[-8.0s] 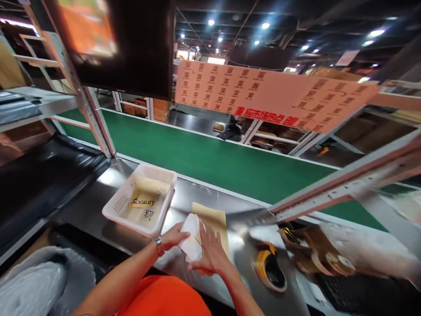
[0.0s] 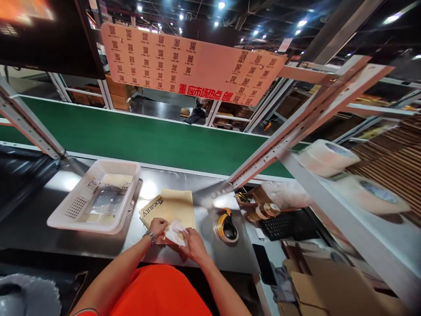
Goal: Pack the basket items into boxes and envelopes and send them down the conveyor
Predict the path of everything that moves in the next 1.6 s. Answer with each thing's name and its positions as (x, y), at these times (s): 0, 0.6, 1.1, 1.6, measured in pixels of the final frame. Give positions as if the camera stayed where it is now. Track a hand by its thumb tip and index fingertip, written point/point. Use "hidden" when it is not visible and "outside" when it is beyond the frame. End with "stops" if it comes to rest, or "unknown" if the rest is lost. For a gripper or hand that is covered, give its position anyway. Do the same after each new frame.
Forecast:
small white product packet: (176, 233) (171, 236) (167, 239) (166, 231)
kraft Sbeauty sleeve: (157, 213) (166, 215) stops
left hand: (168, 223)/(169, 228) (179, 238)/(178, 240) (165, 223)/(165, 230) (158, 223)/(160, 231)
right hand: (181, 247)/(181, 233) (179, 240)/(187, 216) (173, 240)/(176, 226) (173, 235)/(176, 222)

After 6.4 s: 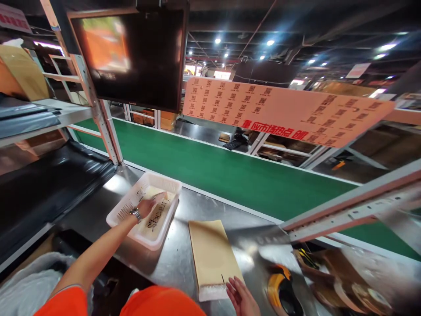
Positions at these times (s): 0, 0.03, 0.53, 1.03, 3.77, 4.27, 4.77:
large tan padded envelope: (214, 255) (214, 255) (214, 255) (214, 255) (220, 272) (222, 270) (217, 264)
clear packet with dark item and kraft card: hidden hidden (203, 247) (219, 291) outside hidden hidden
left hand: (161, 197)/(154, 205) (161, 197)/(154, 205) (183, 227)/(192, 232) (210, 275)/(208, 266) (217, 305)/(226, 292) (220, 298)/(227, 289) (216, 286)/(225, 276)
right hand: (234, 280)/(234, 278) (233, 276)/(233, 274) (219, 249)/(219, 240) (237, 290)/(235, 276) outside/(241, 310) unknown

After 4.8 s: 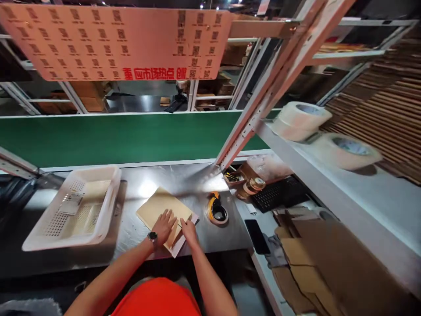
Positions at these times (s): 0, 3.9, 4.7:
left hand: (170, 232)/(177, 220) (170, 237)/(180, 219) (159, 255)/(165, 242)

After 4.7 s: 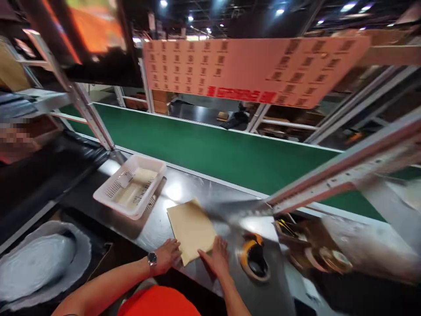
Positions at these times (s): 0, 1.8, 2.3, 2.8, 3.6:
white shipping label: (125, 179) hidden hidden outside outside
right hand: (201, 249)/(216, 237) (178, 263)/(185, 249) unknown

